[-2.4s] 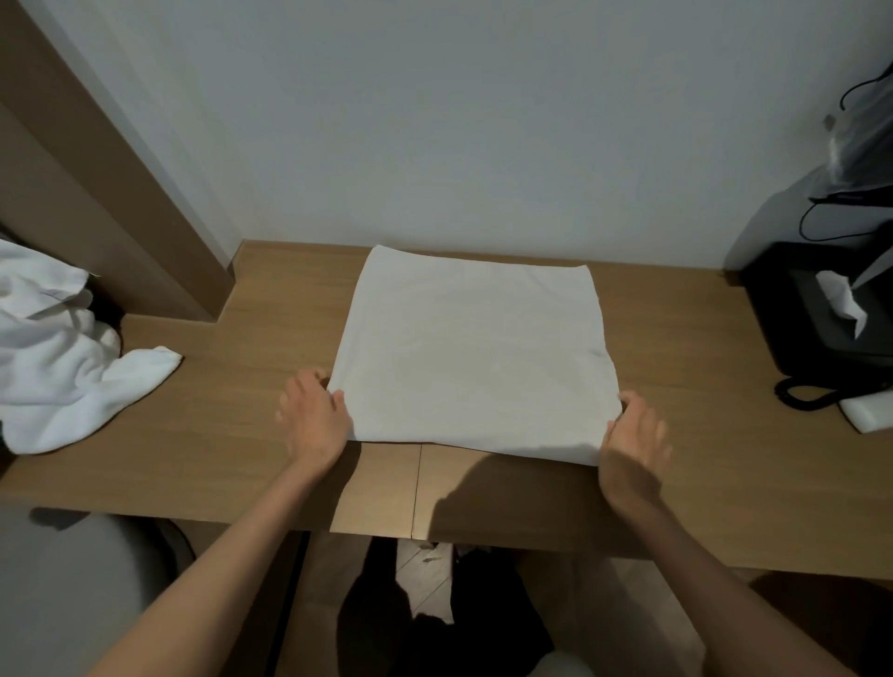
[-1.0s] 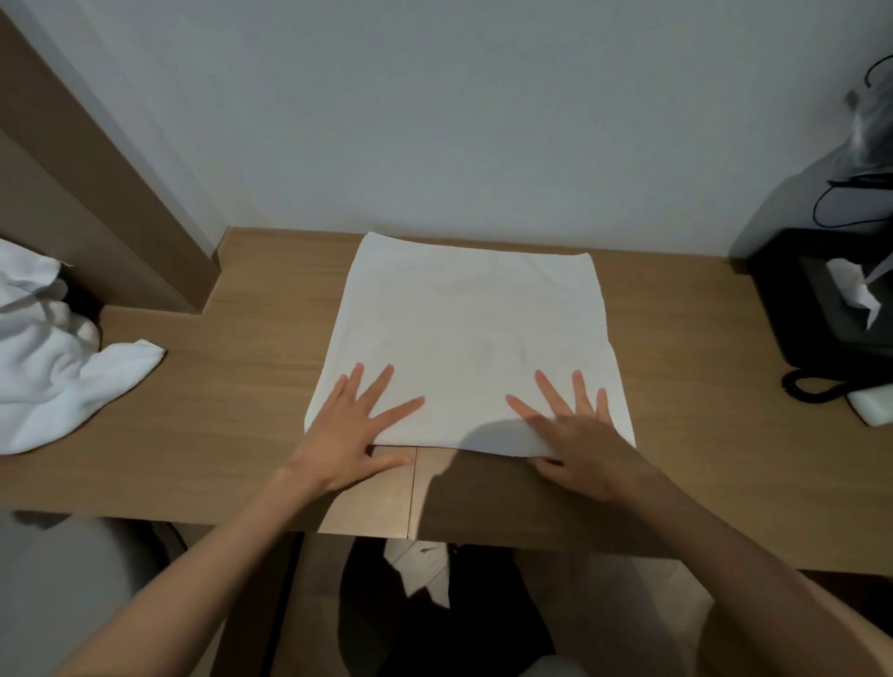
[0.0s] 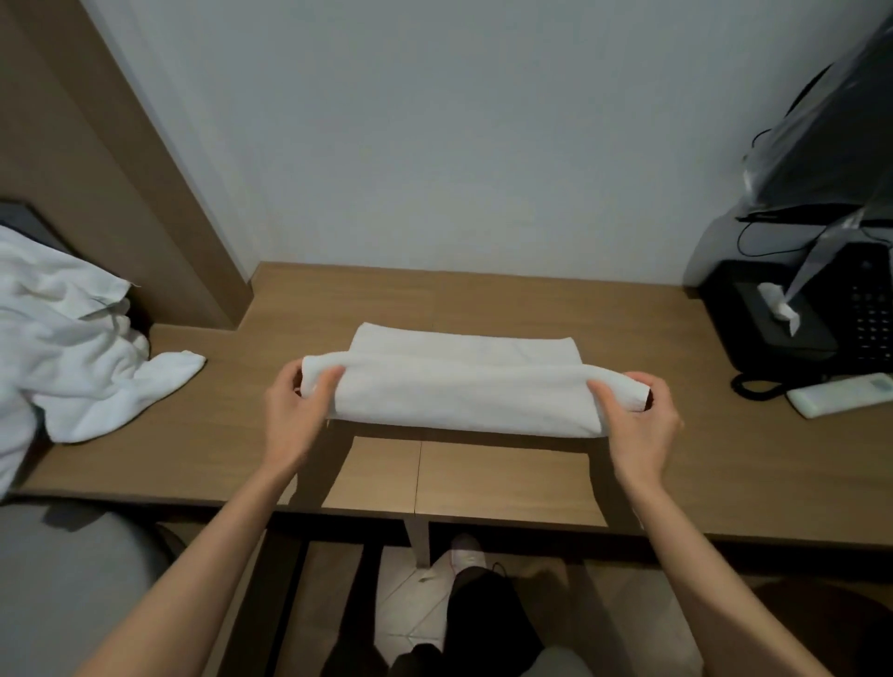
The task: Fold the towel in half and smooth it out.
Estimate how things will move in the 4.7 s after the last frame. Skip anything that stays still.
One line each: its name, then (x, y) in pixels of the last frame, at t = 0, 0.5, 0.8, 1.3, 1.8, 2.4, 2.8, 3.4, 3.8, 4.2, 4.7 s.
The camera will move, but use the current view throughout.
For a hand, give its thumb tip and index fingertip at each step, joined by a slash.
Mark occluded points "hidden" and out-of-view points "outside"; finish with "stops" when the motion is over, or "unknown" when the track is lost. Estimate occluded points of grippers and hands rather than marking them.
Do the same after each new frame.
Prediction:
white towel: (472, 387) (470, 377) (466, 373) (463, 374) (466, 378) (468, 377) (467, 378) (467, 377) (467, 379) (445, 400) (396, 501)
left hand: (337, 367)/(329, 362) (365, 322)/(352, 329) (359, 323)/(350, 333) (359, 341)/(348, 358) (356, 346)/(345, 362) (452, 358)/(442, 326) (399, 354)/(382, 326) (387, 354)/(359, 327) (376, 352)/(361, 326) (336, 375)/(317, 343) (246, 492)/(218, 451)
right hand: (593, 381)/(621, 376) (579, 345)/(611, 340) (570, 341)/(577, 357) (576, 345)/(587, 358) (580, 353)/(589, 365) (479, 367)/(480, 336) (536, 362)/(552, 336) (532, 362)/(560, 338) (538, 363)/(562, 337) (530, 376)/(555, 343) (496, 455)/(518, 406)

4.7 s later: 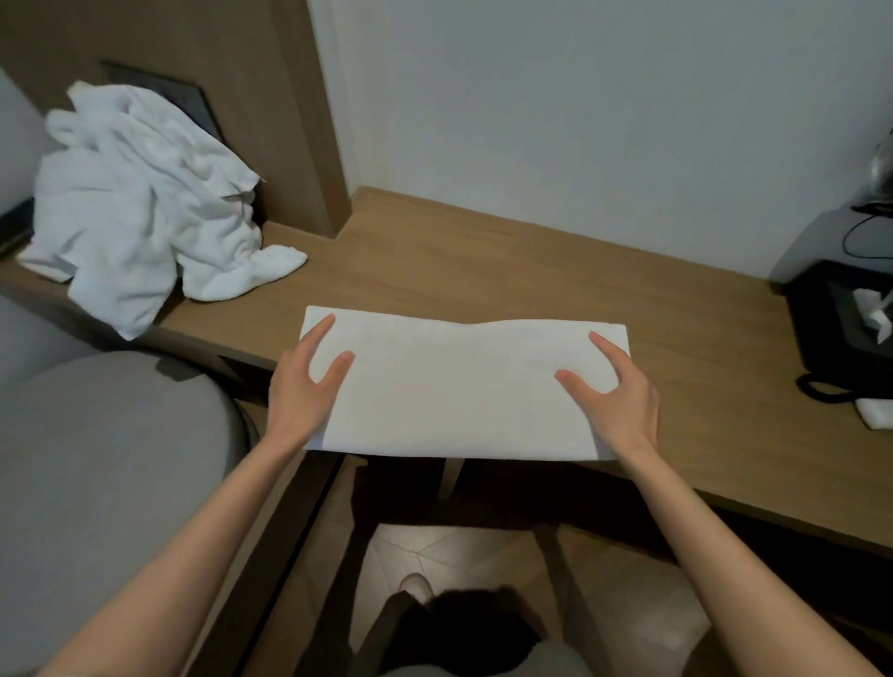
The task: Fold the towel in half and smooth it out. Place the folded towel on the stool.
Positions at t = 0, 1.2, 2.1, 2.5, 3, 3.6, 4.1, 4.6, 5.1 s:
white towel: (466, 389) outside outside outside outside outside outside outside outside
left hand: (348, 351)/(330, 315) outside unknown
right hand: (561, 371)/(589, 337) outside outside outside outside outside outside outside outside

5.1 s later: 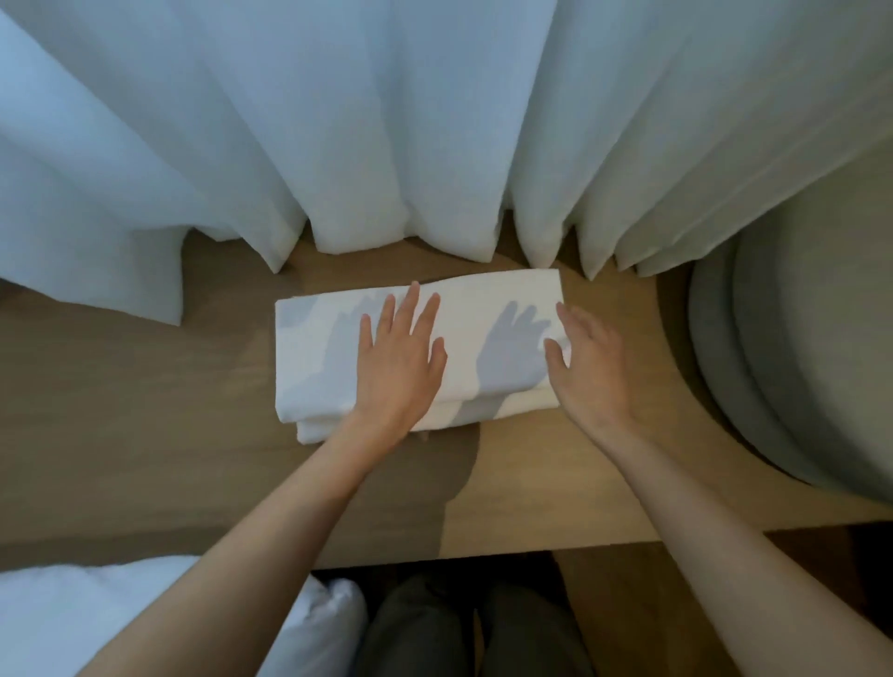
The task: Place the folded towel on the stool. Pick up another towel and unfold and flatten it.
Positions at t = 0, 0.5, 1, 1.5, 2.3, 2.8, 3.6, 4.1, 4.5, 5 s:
left hand: (436, 332)/(430, 286) (705, 460)/(723, 404) outside unknown
right hand: (550, 336)/(562, 299) (810, 491)/(834, 441) outside unknown

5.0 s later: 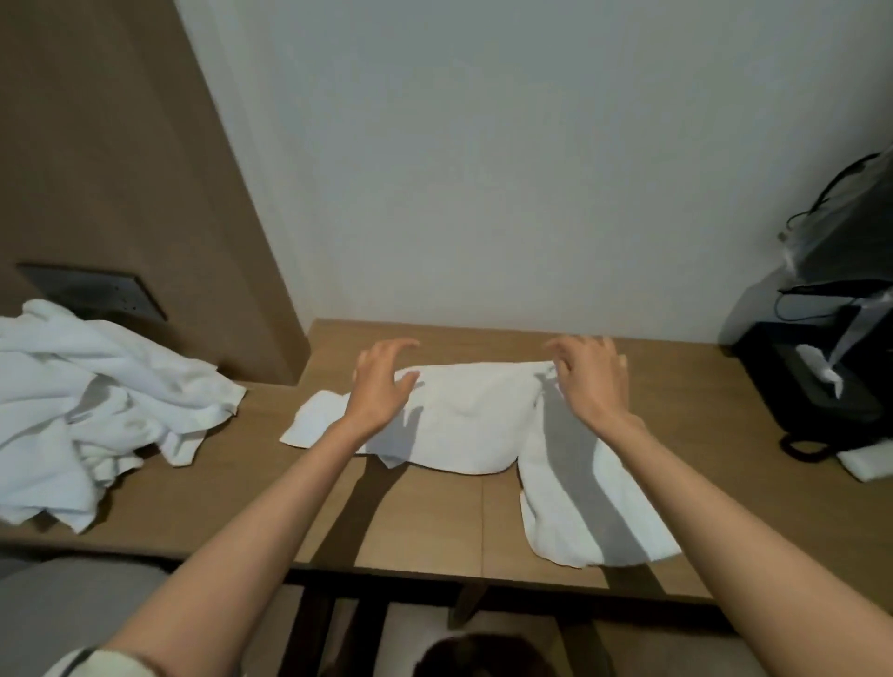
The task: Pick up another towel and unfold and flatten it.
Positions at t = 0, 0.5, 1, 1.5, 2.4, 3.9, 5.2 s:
white towel: (509, 426) (509, 426) (499, 411) (498, 423) outside (439, 455) (423, 456)
left hand: (414, 369)/(416, 344) (376, 449)/(383, 406) (351, 433)/(365, 409) (366, 357)/(354, 370) (34, 588)/(63, 570) (370, 318)/(363, 328) (384, 364)/(375, 338)
right hand: (564, 355)/(547, 345) (474, 465)/(467, 437) (495, 418)/(490, 420) (548, 305)/(534, 303) (645, 596)/(628, 558) (502, 320)/(501, 329) (431, 364)/(437, 339)

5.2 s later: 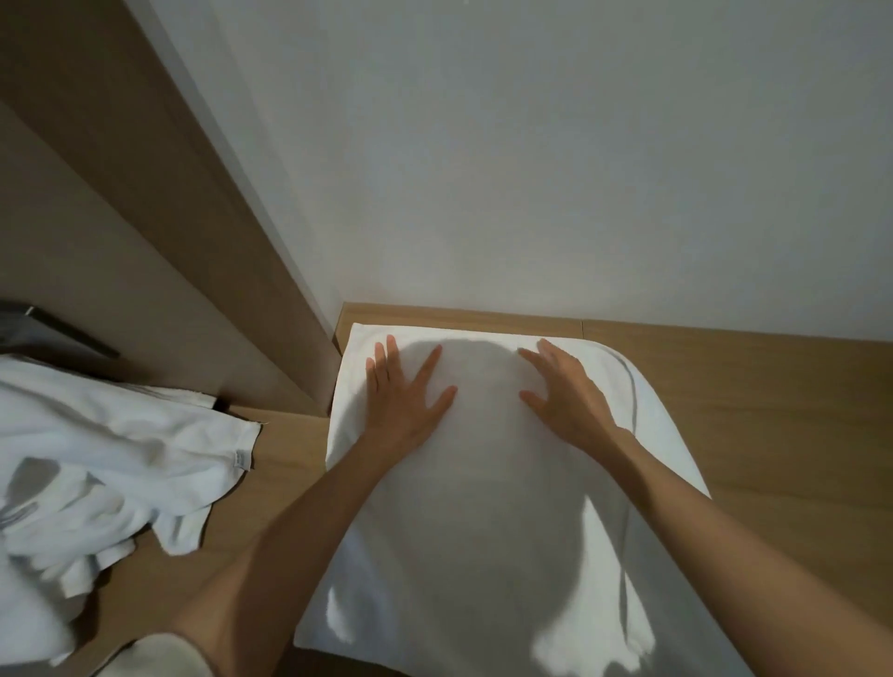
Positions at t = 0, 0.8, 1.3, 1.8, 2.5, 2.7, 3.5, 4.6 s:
white towel: (502, 503) (550, 547) (615, 588) (681, 586) (671, 526) (666, 516) (688, 514) (735, 548)
left hand: (450, 385)/(434, 341) (588, 557)/(586, 507) (639, 616)/(607, 556) (676, 573)/(655, 511) (767, 464)/(745, 421) (766, 446)/(741, 407) (834, 445)/(805, 402) outside/(881, 535)
right hand: (520, 389)/(524, 346) outside/(664, 611) (882, 569)/(871, 562) outside outside outside outside outside

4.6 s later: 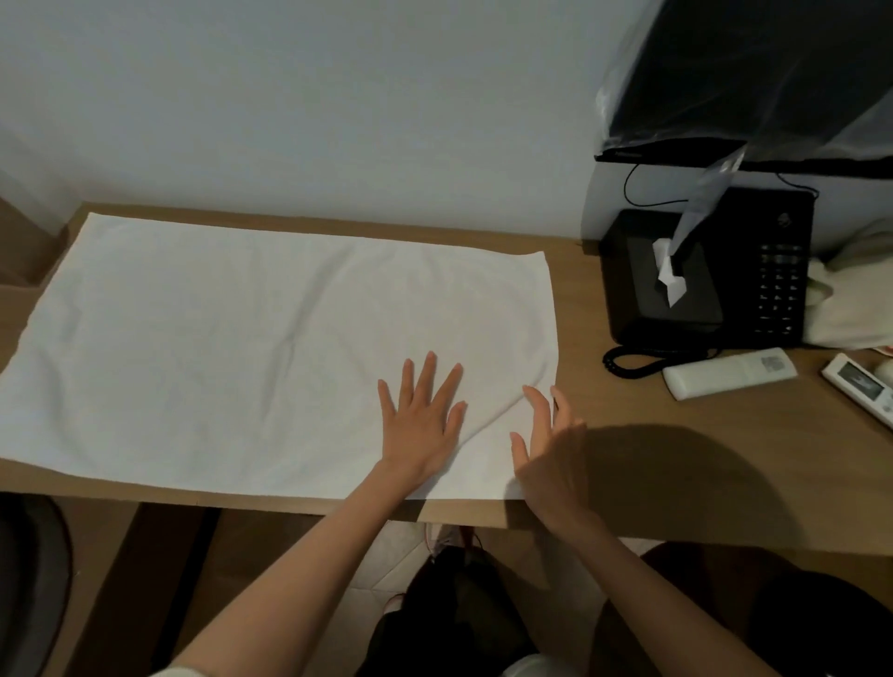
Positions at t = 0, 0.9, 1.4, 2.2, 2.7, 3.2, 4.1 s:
white towel: (293, 356) (310, 361) (316, 357) (309, 356) (275, 350) (229, 354) (202, 347)
left hand: (459, 401)/(454, 362) (453, 336)/(447, 296) (444, 301)/(435, 271) (320, 297)/(312, 271) (159, 287)/(153, 260) (60, 314)/(57, 284) (3, 382)/outside
right hand: (514, 430)/(527, 387) (497, 343)/(502, 307) (487, 297)/(497, 268) (383, 308)/(380, 279) (223, 288)/(222, 258) (143, 288)/(138, 259) (84, 263)/(64, 251)

